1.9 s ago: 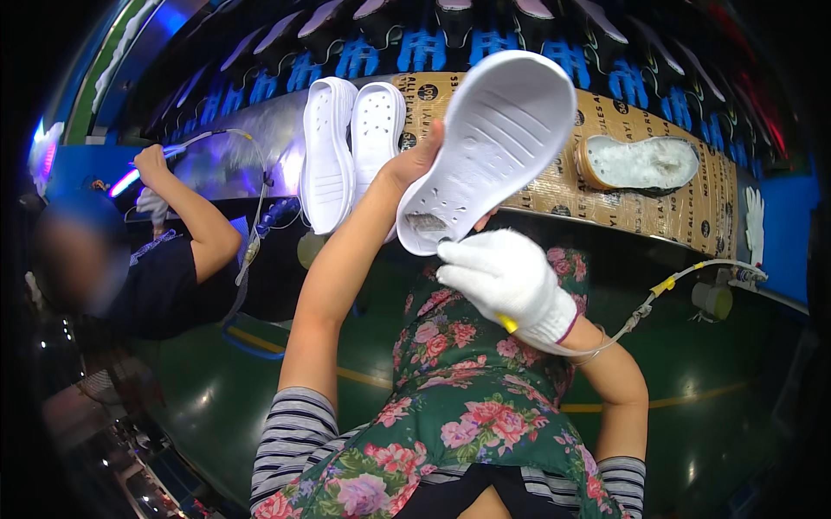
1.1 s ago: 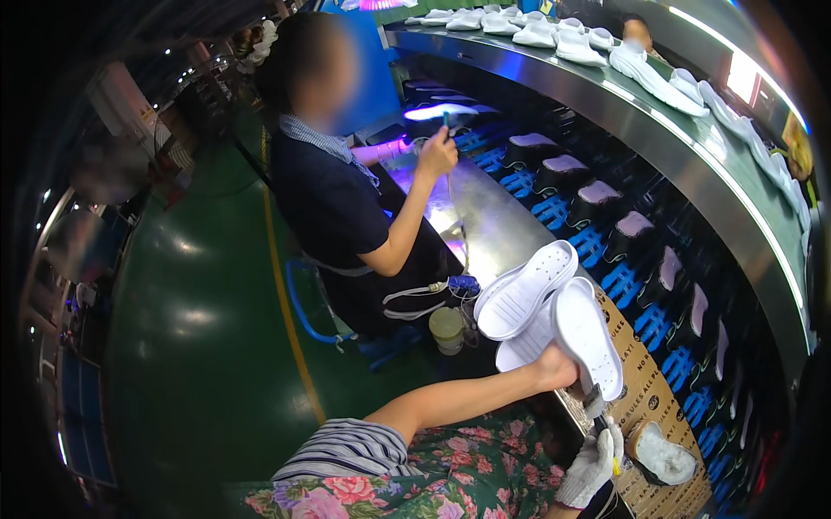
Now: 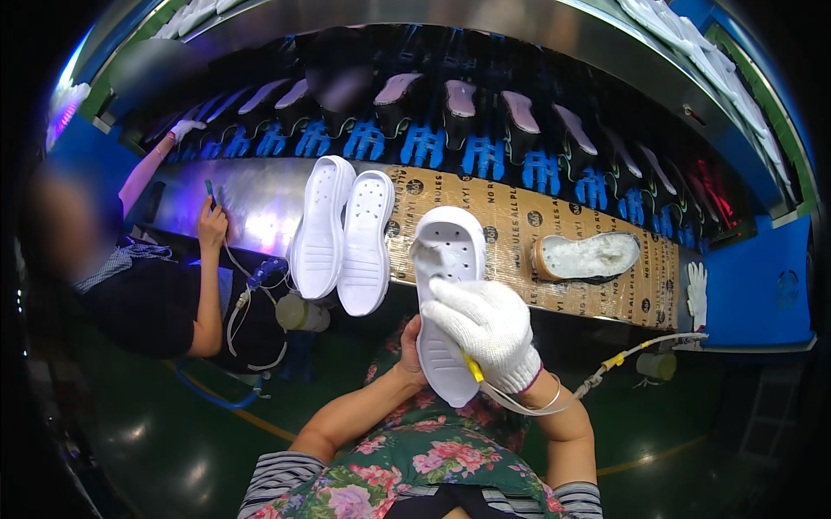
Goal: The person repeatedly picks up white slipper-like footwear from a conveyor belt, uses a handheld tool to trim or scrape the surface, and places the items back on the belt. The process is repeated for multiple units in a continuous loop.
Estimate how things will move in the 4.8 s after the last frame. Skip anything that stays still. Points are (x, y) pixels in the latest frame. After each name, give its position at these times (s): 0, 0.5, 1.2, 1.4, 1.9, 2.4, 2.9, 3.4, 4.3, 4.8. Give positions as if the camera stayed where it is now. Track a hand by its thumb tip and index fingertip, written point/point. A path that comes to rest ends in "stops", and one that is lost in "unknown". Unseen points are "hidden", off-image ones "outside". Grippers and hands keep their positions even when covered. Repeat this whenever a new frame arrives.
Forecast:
yellow-handled brush with hose: (457, 337) (464, 316) (462, 330) (444, 358) (452, 351) (441, 376) (456, 358) (452, 360) (470, 347) (459, 351)
white shoe sole: (449, 301) (420, 276) (405, 248) (407, 240) (435, 227) (490, 245) (492, 239) (473, 227) (454, 246) (485, 226)
left hand: (412, 311)/(458, 298) (382, 288)/(436, 270) (361, 256)/(438, 233) (365, 251)/(444, 234) (363, 235)/(463, 230) (403, 224)/(489, 243) (383, 233)/(487, 248) (377, 217)/(487, 243) (400, 230)/(477, 246) (395, 208)/(491, 239)
right hand: (449, 328)/(430, 304) (447, 326)/(441, 309) (446, 339)/(443, 325) (432, 363)/(426, 353) (437, 358)/(433, 348) (428, 381)/(419, 370) (438, 370)/(433, 358) (437, 366)/(434, 360) (452, 355)/(451, 344) (444, 362)/(444, 356)

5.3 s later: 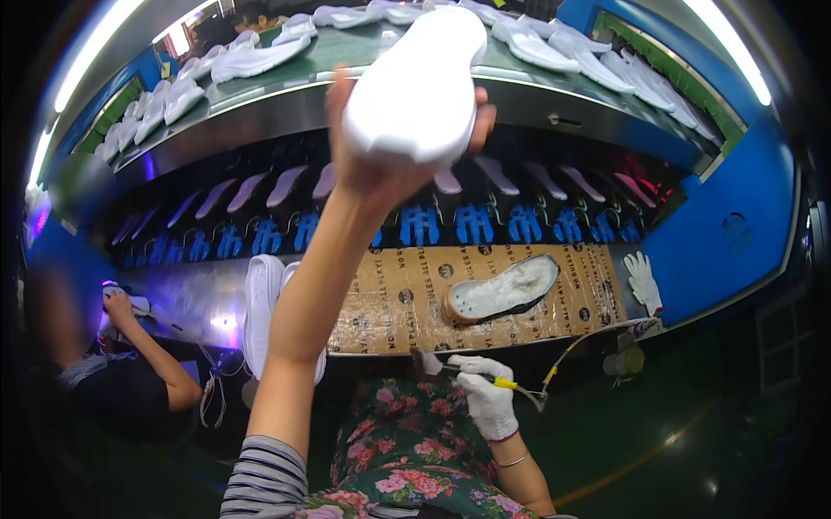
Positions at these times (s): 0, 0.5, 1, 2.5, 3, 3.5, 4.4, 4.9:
yellow-handled brush with hose: (465, 372) (466, 366) (457, 366) (402, 364) (374, 394) (382, 364) (378, 410) (370, 429)
white shoe sole: (415, 88) (450, 29) (459, 34) hidden hidden hidden hidden hidden
white shoe sole: hidden (302, 22) (292, 28) (386, 377) (382, 378) (365, 367) (317, 335) (324, 319)
left hand: (329, 74)/(445, 68) (465, 46)/outside (333, 42)/(298, 25) (338, 365)/(404, 351) (342, 369)/(396, 355) (321, 357)/(379, 339) (274, 337)/(348, 323) (271, 314)/(350, 302)
right hand: (461, 379)/(461, 369) (455, 369)/(453, 356) (450, 368)/(452, 357) (397, 374)/(388, 360) (373, 397)/(357, 386) (380, 378)/(368, 362) (371, 416)/(354, 406) (365, 435)/(350, 428)

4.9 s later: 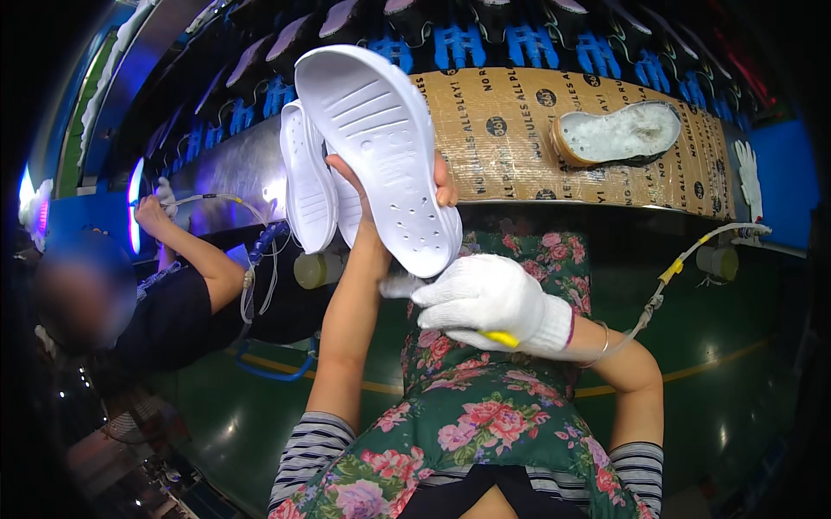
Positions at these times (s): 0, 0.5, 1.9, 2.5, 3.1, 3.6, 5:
yellow-handled brush with hose: (452, 314) (462, 292) (502, 200) (472, 226) (450, 256) (454, 268) (461, 305)
white shoe sole: (383, 158) (456, 157) (463, 213) (456, 217) (410, 170) (395, 158) (491, 129)
left hand: (309, 166)/(420, 130) (378, 135)/(482, 162) (394, 229)/(480, 199) (414, 239)/(466, 208) (369, 212)/(441, 167) (348, 192)/(434, 151) (366, 146)/(487, 136)
right hand: (444, 321)/(424, 315) (454, 303)/(434, 293) (492, 218)/(485, 196) (465, 240)/(443, 217) (445, 266)/(433, 250) (448, 282)/(433, 271) (455, 316)/(434, 306)

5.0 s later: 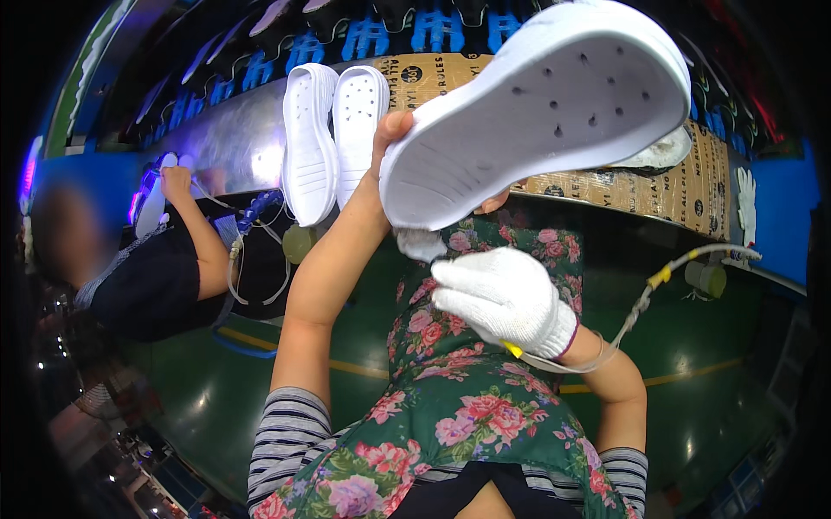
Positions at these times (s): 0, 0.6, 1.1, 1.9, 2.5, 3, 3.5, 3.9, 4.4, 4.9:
yellow-handled brush with hose: (465, 296) (468, 284) (552, 190) (579, 204) (570, 199) (602, 181) (523, 209) (489, 185) (470, 186) (454, 256)
white shoe sole: (519, 119) (466, 99) (470, 153) hidden hidden hidden hidden hidden hidden hidden
white shoe sole: hidden hidden hidden hidden hidden (237, 47) (472, 257) (458, 220) (444, 206) (403, 168)
left hand: (386, 118)/(513, 126) (357, 104)/(492, 100) (407, 145)/(481, 143) unknown
right hand: (456, 306)/(438, 295) (457, 290)/(451, 279) (534, 195)/(536, 180) (570, 206)/(569, 190) (564, 199)/(562, 183) (596, 189)/(606, 173) (508, 220)/(508, 203) (480, 198)/(466, 173) (462, 217)/(444, 196) (451, 264)/(435, 247)

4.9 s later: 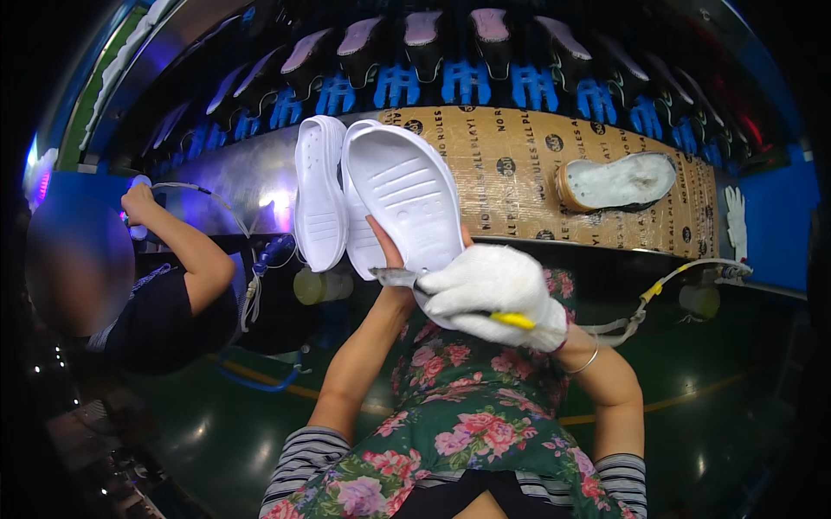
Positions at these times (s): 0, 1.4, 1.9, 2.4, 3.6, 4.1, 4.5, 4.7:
yellow-handled brush with hose: (454, 298) (461, 298) (514, 241) (503, 227) (480, 247) (455, 281) (458, 308) (457, 305)
white shoe sole: (409, 218) (465, 178) (438, 155) (446, 249) (431, 219) (415, 187) (407, 177) (418, 159)
left hand: (354, 218)/(441, 191) (388, 142)/(484, 167) (407, 138)/(459, 133) (408, 257)/(468, 229) (382, 243)/(443, 209) (367, 219)/(447, 182) (354, 203)/(437, 162) (353, 191)/(441, 153)
right hand: (452, 304)/(438, 291) (451, 314)/(438, 305) (506, 251)/(503, 237) (500, 235)/(498, 221) (465, 266)/(457, 245) (443, 289)/(435, 278) (452, 317)/(441, 305) (451, 315)/(439, 309)

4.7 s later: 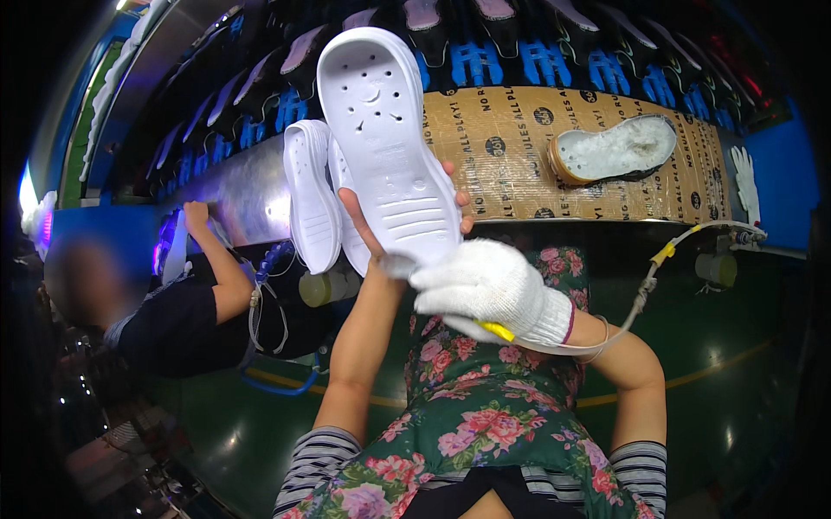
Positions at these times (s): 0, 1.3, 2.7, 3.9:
yellow-handled brush with hose: (448, 298) (456, 287) (595, 216) (552, 210)
white shoe sole: (390, 153) (466, 143) hidden hidden
left hand: (332, 194)/(418, 143) (338, 168)/(473, 159) unknown
right hand: (444, 309)/(429, 305) (447, 312)/(436, 304) (585, 224)/(585, 205) (546, 217)/(542, 198)

